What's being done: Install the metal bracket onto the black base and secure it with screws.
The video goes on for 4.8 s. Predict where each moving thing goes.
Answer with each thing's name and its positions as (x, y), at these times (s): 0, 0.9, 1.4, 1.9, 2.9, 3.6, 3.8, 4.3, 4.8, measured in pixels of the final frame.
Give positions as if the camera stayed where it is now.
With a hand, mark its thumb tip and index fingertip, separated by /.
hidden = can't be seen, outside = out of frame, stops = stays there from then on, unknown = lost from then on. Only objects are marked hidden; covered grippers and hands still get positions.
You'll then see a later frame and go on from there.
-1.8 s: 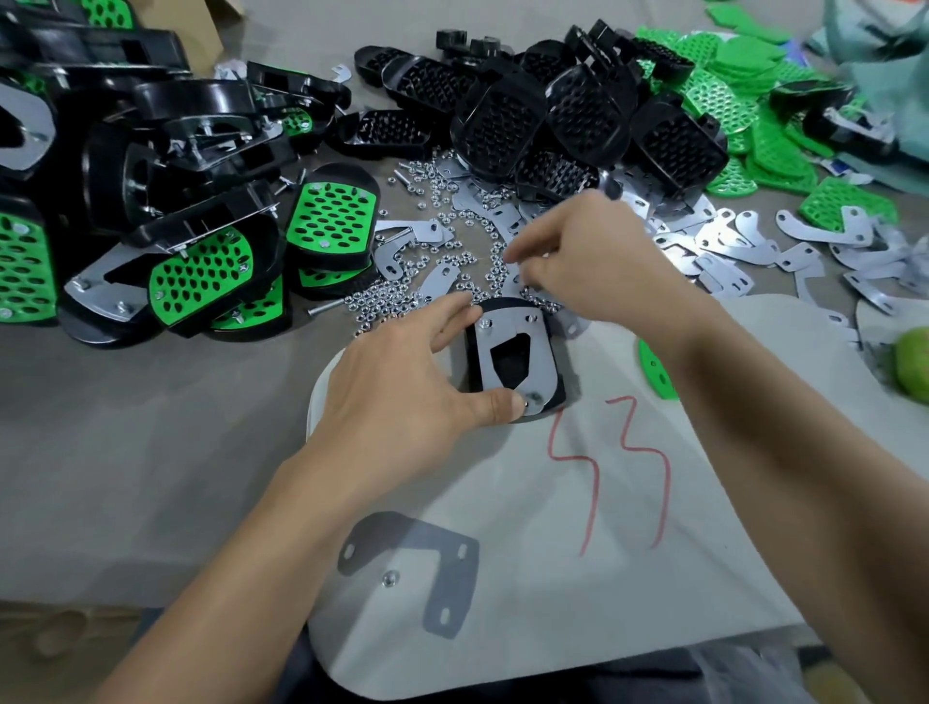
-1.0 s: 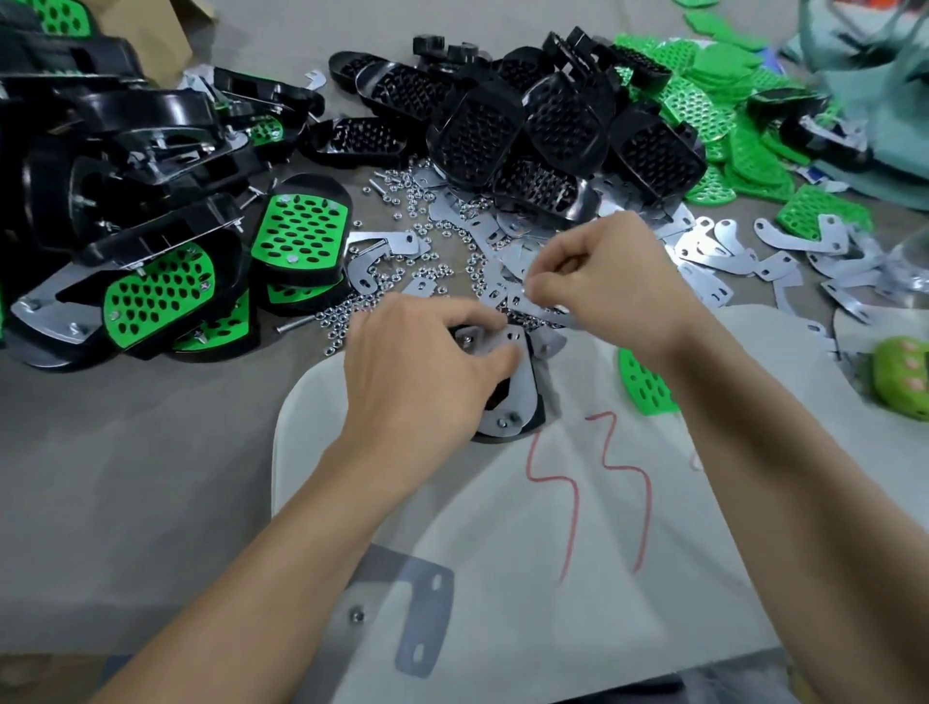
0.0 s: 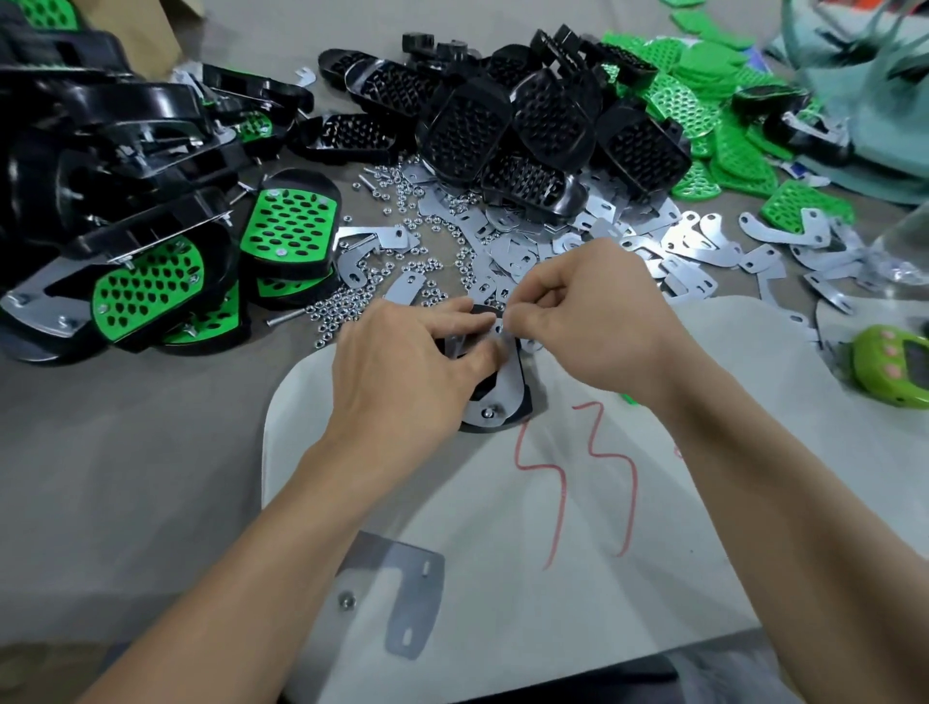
black base with metal bracket and green insert: (489, 372) (489, 372) (488, 371) (487, 374) (456, 342) (451, 348) (451, 347) (440, 341) (440, 344)
left hand: (507, 334)/(494, 312) (505, 332)/(489, 312) (510, 334)/(495, 313) (514, 335)/(502, 313) (502, 361)/(462, 305) (494, 369)/(495, 368) (495, 372)/(494, 366) (479, 373)/(489, 367) (448, 399)/(485, 375)
right hand: (512, 314)/(508, 326) (531, 301)/(522, 328) (543, 341)/(530, 347) (550, 320)/(525, 311) (556, 294)/(545, 301) (521, 341)/(516, 339) (535, 338)/(534, 338) (538, 337)/(536, 343) (514, 338)/(516, 348)

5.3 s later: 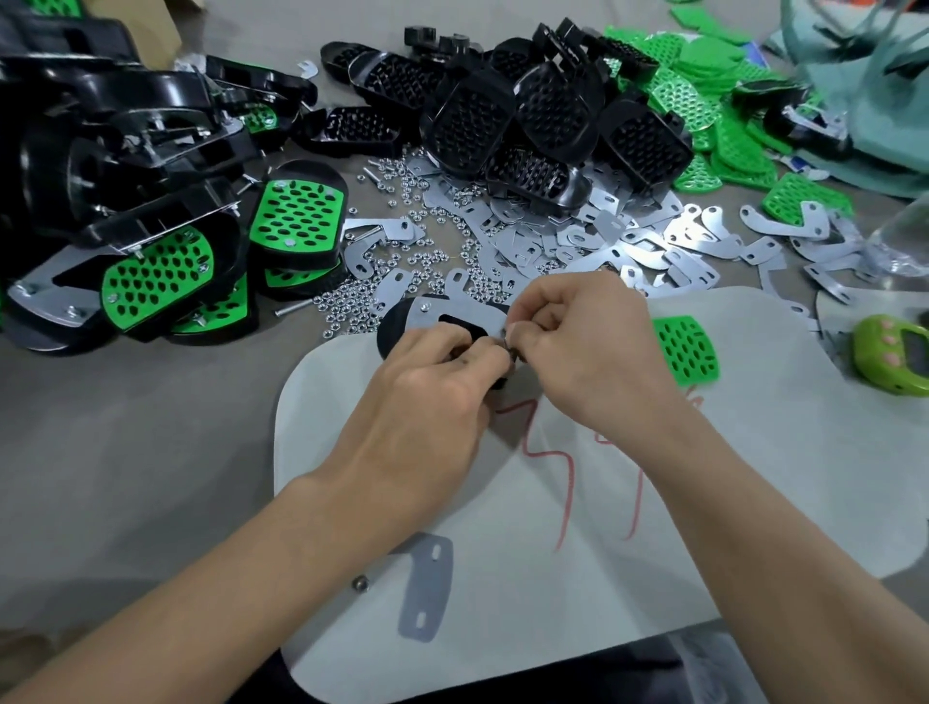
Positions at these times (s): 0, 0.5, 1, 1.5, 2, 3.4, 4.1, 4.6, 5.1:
left hand: (459, 392)/(484, 371) (462, 383)/(483, 368) (463, 378)/(481, 369) (453, 382)/(485, 365) (465, 371)/(489, 366) (454, 380)/(483, 370) (461, 370)/(482, 370) (465, 374)/(490, 363) (345, 323)/(390, 314)
right hand: (517, 327)/(513, 339) (516, 334)/(511, 344) (508, 327)/(524, 341) (502, 326)/(536, 349) (545, 343)/(509, 337) (500, 334)/(512, 335) (537, 324)/(539, 355) (544, 371)/(509, 348) (439, 329)/(447, 312)

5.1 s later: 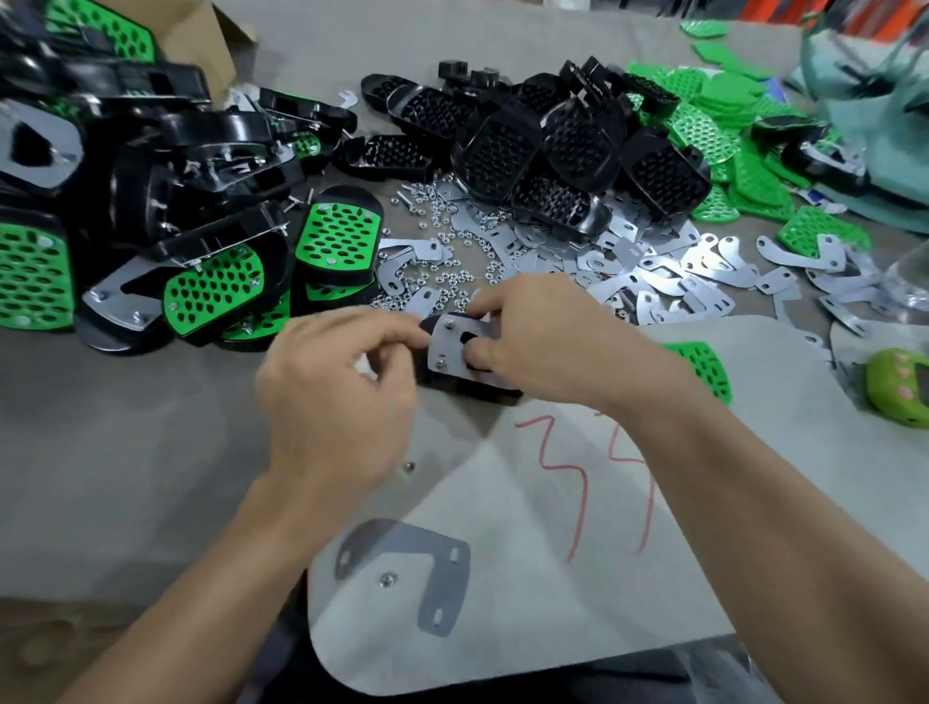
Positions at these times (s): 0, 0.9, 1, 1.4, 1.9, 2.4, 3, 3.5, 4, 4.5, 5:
black base with metal bracket and green insert: (476, 357) (514, 325) (509, 327) (508, 337) (504, 355) (502, 361) (503, 349) (495, 356) (497, 357) (475, 365) (485, 357)
left hand: (382, 337)/(423, 331) (489, 313)/(501, 271) (495, 319)/(505, 273) (495, 322)/(506, 275) (485, 361)/(492, 317) (471, 368)/(463, 332) (467, 378)/(470, 349) (470, 377)/(484, 307) (466, 377)/(489, 307) (460, 376)/(495, 302) (469, 379)/(486, 314)
right hand: (465, 345)/(473, 329) (542, 322)/(496, 310) (535, 325)/(516, 296) (520, 330)/(512, 295) (505, 363)/(499, 323) (507, 371)/(501, 328) (506, 388)/(492, 364) (499, 380)/(481, 365) (499, 382)/(482, 371) (487, 358)/(471, 368) (511, 370)/(462, 359)

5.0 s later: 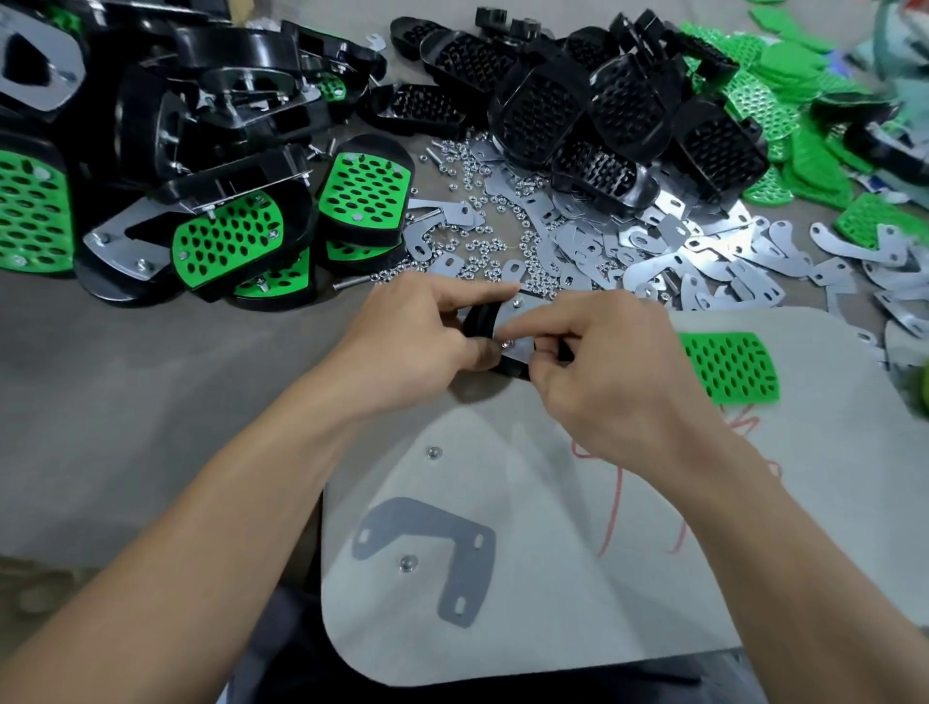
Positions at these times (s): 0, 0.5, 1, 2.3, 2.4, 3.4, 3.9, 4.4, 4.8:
black base with metal bracket and green insert: (520, 334) (523, 330) (521, 331) (479, 325) (481, 326) (468, 330) stops
left hand: (499, 357)/(521, 287) (505, 351)/(525, 285) (511, 356)/(532, 282) (501, 348)/(523, 305) (503, 349)/(526, 304) (500, 357)/(532, 294) (501, 359)/(532, 293) (485, 346)/(531, 302) (500, 359)/(534, 303)
right hand: (549, 349)/(496, 333) (529, 376)/(529, 391) (535, 357)/(501, 344) (516, 360)/(490, 307) (526, 349)/(489, 304) (504, 326)/(486, 340) (505, 339)/(487, 359) (503, 330)/(509, 354) (504, 327)/(504, 354)

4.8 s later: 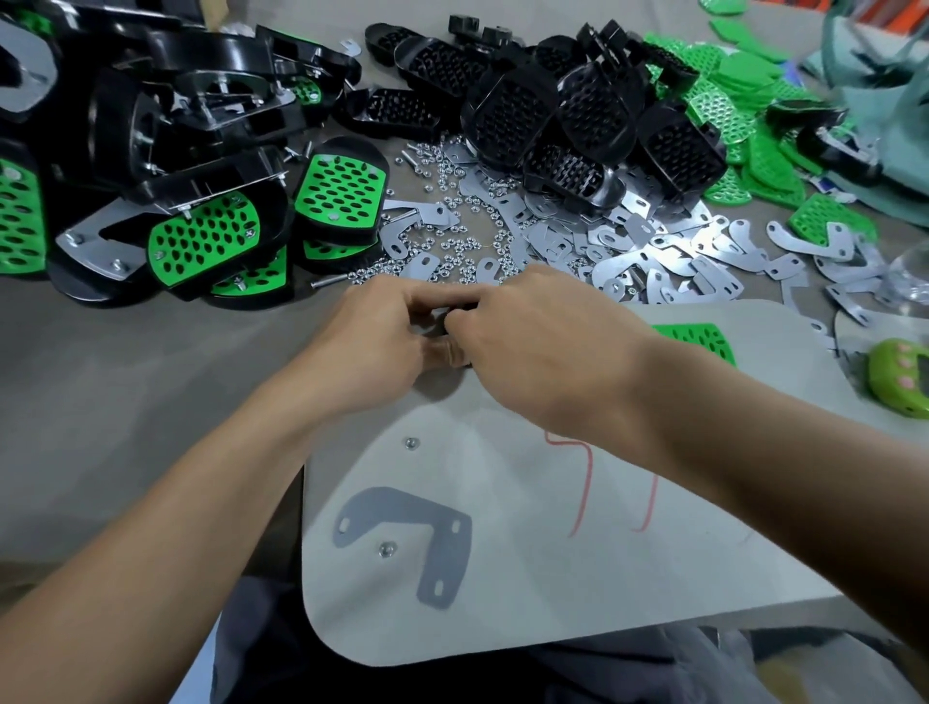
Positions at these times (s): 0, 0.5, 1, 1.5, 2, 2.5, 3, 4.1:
black base with metal bracket and green insert: (444, 319) (450, 321) (442, 321) (444, 320) (449, 321) (517, 336) (515, 343) (511, 343)
left hand: (474, 351)/(504, 296) (474, 348)/(493, 322) (451, 338)/(495, 291) (465, 342)/(496, 284) (478, 347)/(500, 288) (480, 347)/(498, 274) (515, 362)/(500, 283) (513, 354)/(491, 284)
right hand: (477, 319)/(477, 345) (493, 319)/(497, 334) (477, 334)/(483, 358) (489, 327)/(474, 340) (498, 325)/(473, 333) (554, 252)/(530, 262) (533, 309)/(502, 298) (531, 333)/(495, 293)

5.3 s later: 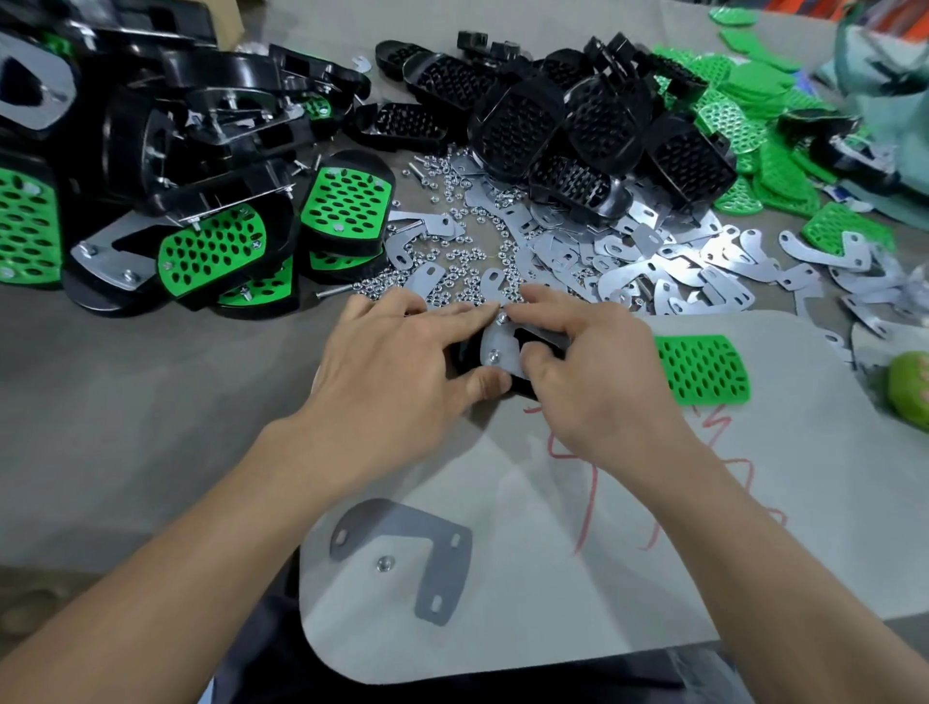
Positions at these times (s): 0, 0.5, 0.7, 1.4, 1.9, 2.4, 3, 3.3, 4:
black base with metal bracket and green insert: (512, 350) (514, 353) (500, 357) (466, 352) (485, 356) (482, 352) (462, 354) (492, 357) (491, 355)
left hand: (513, 365)/(495, 290) (512, 364)/(497, 300) (516, 369)/(500, 305) (495, 370)/(485, 355) (519, 381)/(489, 363) (516, 375)/(495, 327) (505, 375)/(474, 361) (516, 371)/(498, 316) (519, 373)/(503, 315)
right hand: (534, 344)/(496, 307) (541, 317)/(501, 313) (522, 330)/(508, 316) (499, 325)/(483, 307) (490, 337)/(512, 312) (501, 330)/(513, 312) (492, 331)/(505, 324) (513, 306)/(525, 312) (512, 309)/(524, 318)

